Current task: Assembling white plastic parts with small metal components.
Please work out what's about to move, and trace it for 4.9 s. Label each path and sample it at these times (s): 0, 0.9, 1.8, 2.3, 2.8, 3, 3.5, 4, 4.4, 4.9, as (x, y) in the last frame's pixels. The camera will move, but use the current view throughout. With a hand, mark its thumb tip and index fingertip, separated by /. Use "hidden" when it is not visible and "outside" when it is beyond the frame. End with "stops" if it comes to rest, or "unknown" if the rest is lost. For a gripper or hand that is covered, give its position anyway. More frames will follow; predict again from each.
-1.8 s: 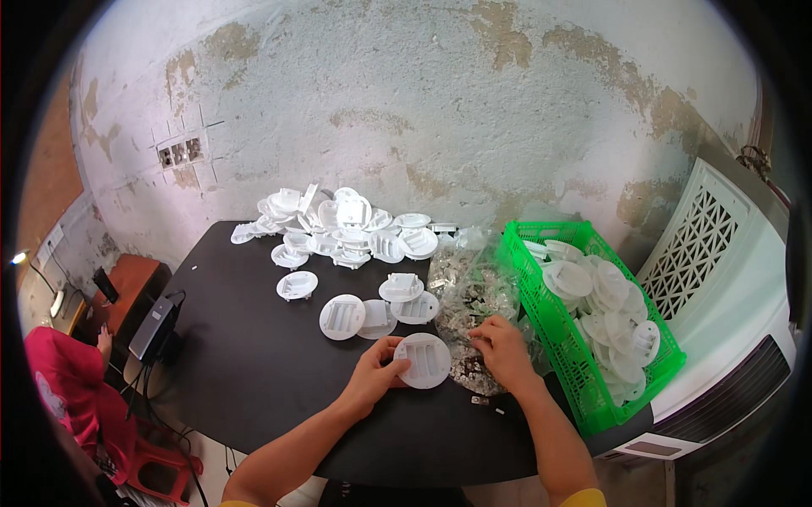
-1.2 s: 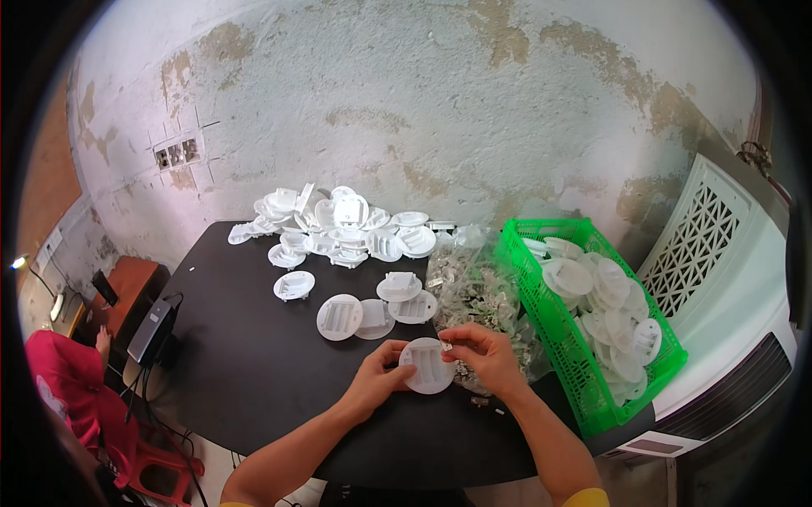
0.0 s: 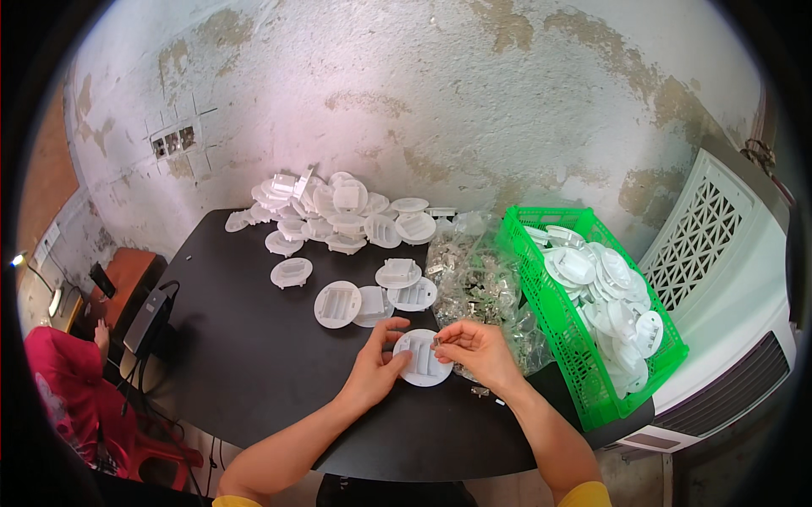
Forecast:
small metal contact clip: (435, 342) (429, 353) (428, 352) (426, 350) (424, 351) (424, 355) (422, 364) hidden hidden hidden
left hand: (411, 352)/(412, 333) (423, 362)/(419, 355) (418, 359)/(416, 352) (415, 358)/(412, 351) (412, 363)/(409, 356) (414, 368)/(415, 359) (418, 366)/(422, 355) (419, 369)/(423, 340) (427, 368)/(430, 344) (428, 372)/(430, 345)
right hand: (440, 348)/(435, 340) (433, 356)/(437, 351) (434, 353)/(442, 347) (431, 352)/(436, 349) (432, 356)/(433, 344) (437, 359)/(434, 354) (437, 368)/(435, 362) (443, 350)/(445, 346) stops

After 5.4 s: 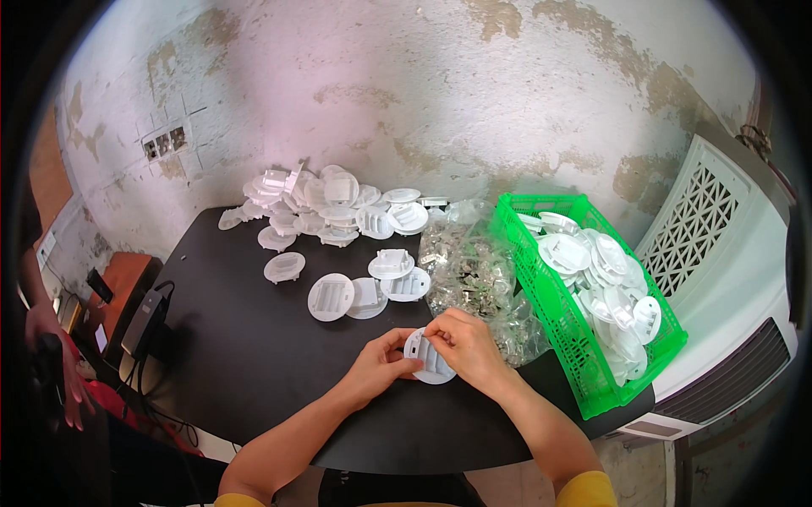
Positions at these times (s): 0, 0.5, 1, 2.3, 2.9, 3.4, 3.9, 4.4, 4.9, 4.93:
left hand: (421, 363)/(424, 336) (415, 357)/(422, 337) (421, 364)/(424, 341) (411, 340)/(416, 336) (415, 339)/(420, 330) (343, 263)/(338, 243) (368, 296)/(368, 282) (357, 290)/(358, 279) (331, 287)/(337, 274) (329, 288)/(335, 275)
right hand: (434, 335)/(432, 331) (437, 336)/(428, 332) (434, 341)/(435, 325) (422, 338)/(421, 324) (425, 338)/(424, 324) (428, 332)/(428, 316) (429, 330)/(429, 314) (427, 338)/(428, 321) stops

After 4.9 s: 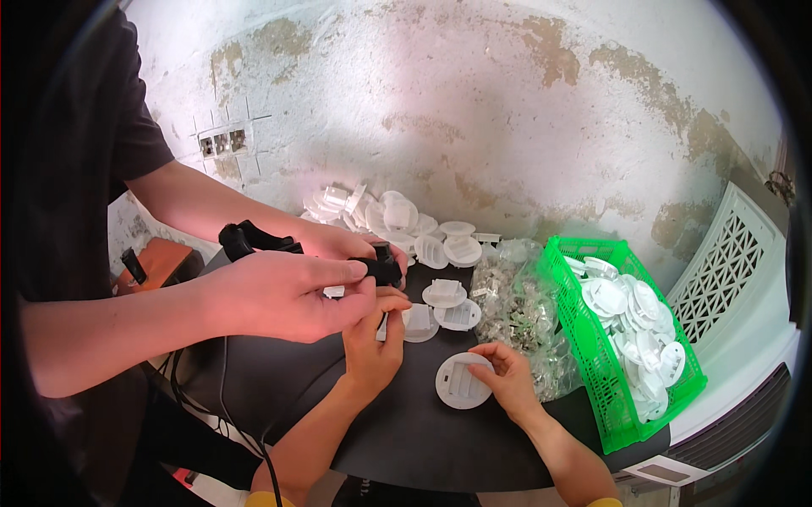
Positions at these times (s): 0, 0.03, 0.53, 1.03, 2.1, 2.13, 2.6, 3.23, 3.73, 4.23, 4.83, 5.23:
round white plastic battery holder: (464, 380) (464, 381) (460, 384) (458, 384) (458, 384) (457, 383) (449, 385) (460, 381) stops
left hand: (394, 309)/(403, 298) (392, 310)/(401, 299) (383, 296)/(379, 256) (410, 289)/(422, 250) (428, 243)/(437, 225) (421, 232)/(429, 215) (409, 209)/(415, 196) (421, 250)/(434, 248) (432, 273)/(444, 273) (396, 219)/(404, 212) (359, 284)/(376, 288) (338, 373)/(341, 370)
right hand: (471, 369)/(471, 354) (470, 369)/(471, 354) (465, 371)/(464, 356) (462, 372)/(463, 358) (462, 374)/(462, 359) (462, 374)/(462, 359) (452, 374)/(452, 360) (465, 370)/(466, 355) stops

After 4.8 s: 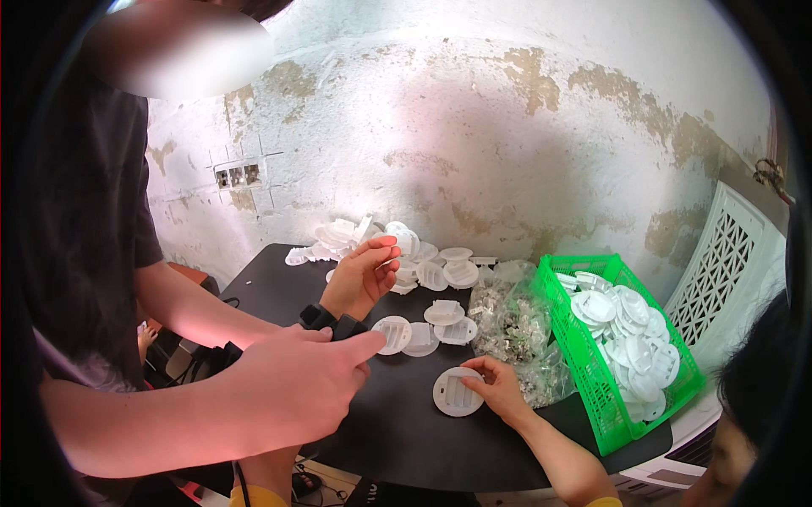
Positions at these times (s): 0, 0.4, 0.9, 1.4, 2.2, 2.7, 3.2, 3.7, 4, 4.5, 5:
round white plastic battery holder: (459, 392) (455, 391) (451, 392) (455, 392) (457, 391) (444, 357) (475, 382) (456, 393) (458, 387) stops
left hand: (360, 300)/(374, 303) (341, 371)/(344, 369) (316, 345)/(310, 348) (346, 362)/(365, 359) (358, 361)/(376, 360) (366, 377)/(381, 368) (350, 372)/(377, 363) (368, 395)/(367, 388) (363, 391)/(364, 379) (371, 375)/(364, 369) (433, 336)/(437, 332)
right hand: (463, 382)/(464, 369) (458, 379)/(458, 368) (461, 379)/(461, 368) (458, 380)/(458, 368) (461, 380)/(462, 368) (453, 338)/(403, 302) (471, 372)/(463, 344) (453, 384)/(440, 360) (465, 376)/(454, 358) (464, 375)/(455, 359) (465, 374)/(460, 357)

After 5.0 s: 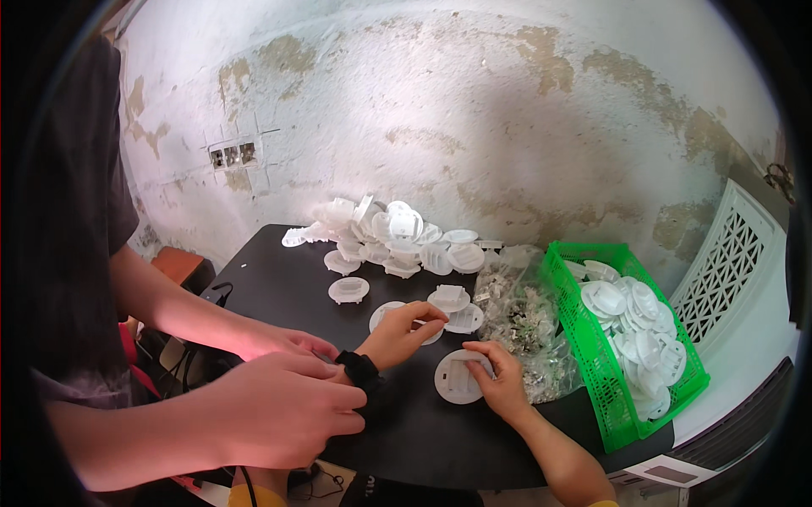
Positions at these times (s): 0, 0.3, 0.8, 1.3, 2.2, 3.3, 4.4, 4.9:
round white plastic battery holder: (463, 376) (456, 396) (464, 385) (462, 389) (431, 422) (473, 370) stops
left hand: (440, 325)/(444, 320) (441, 302)/(450, 301) (435, 332)/(435, 327) (428, 312)/(435, 315) (456, 331)/(456, 329) (463, 359)/(472, 343) (458, 361)/(461, 350) (463, 357)/(466, 351)
right hand: (471, 365)/(468, 347) (458, 381)/(453, 355) (466, 371)/(465, 357) (463, 376)/(462, 362) (433, 411)/(395, 375) (483, 356)/(484, 338) (475, 358)/(474, 335) (474, 355)/(476, 341)

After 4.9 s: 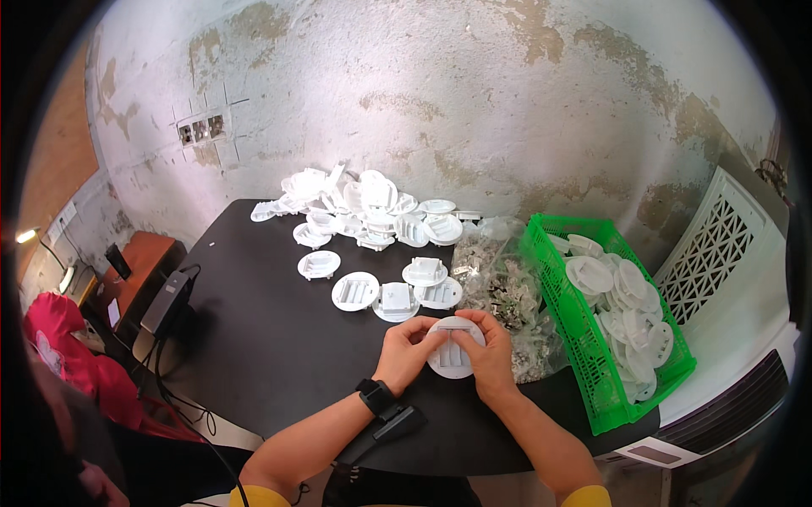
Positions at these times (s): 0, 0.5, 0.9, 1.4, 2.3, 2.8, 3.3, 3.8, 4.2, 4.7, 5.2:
round white plastic battery holder: (454, 347) (450, 350) (449, 349) (445, 350) (446, 353) (444, 352) (446, 344) (447, 346) (446, 346) (445, 347) (425, 336)
left hand: (443, 335)/(446, 327) (442, 334)/(444, 329) (441, 335)/(443, 329) (436, 332)/(431, 328) (440, 334)/(440, 327) (440, 335)/(442, 328) (433, 324)/(438, 322) (435, 329)/(440, 326) (434, 329)/(439, 326) (435, 328)/(440, 327) (414, 312)/(421, 314)
right hand: (455, 332)/(456, 317) (452, 335)/(456, 321) (452, 334)/(455, 321) (451, 334)/(456, 322) (453, 335)/(457, 325) (457, 333)/(452, 327) (467, 322)/(455, 319) (463, 325)/(452, 320) (463, 325)/(453, 322) (464, 325)/(453, 321) (491, 349)/(488, 348)

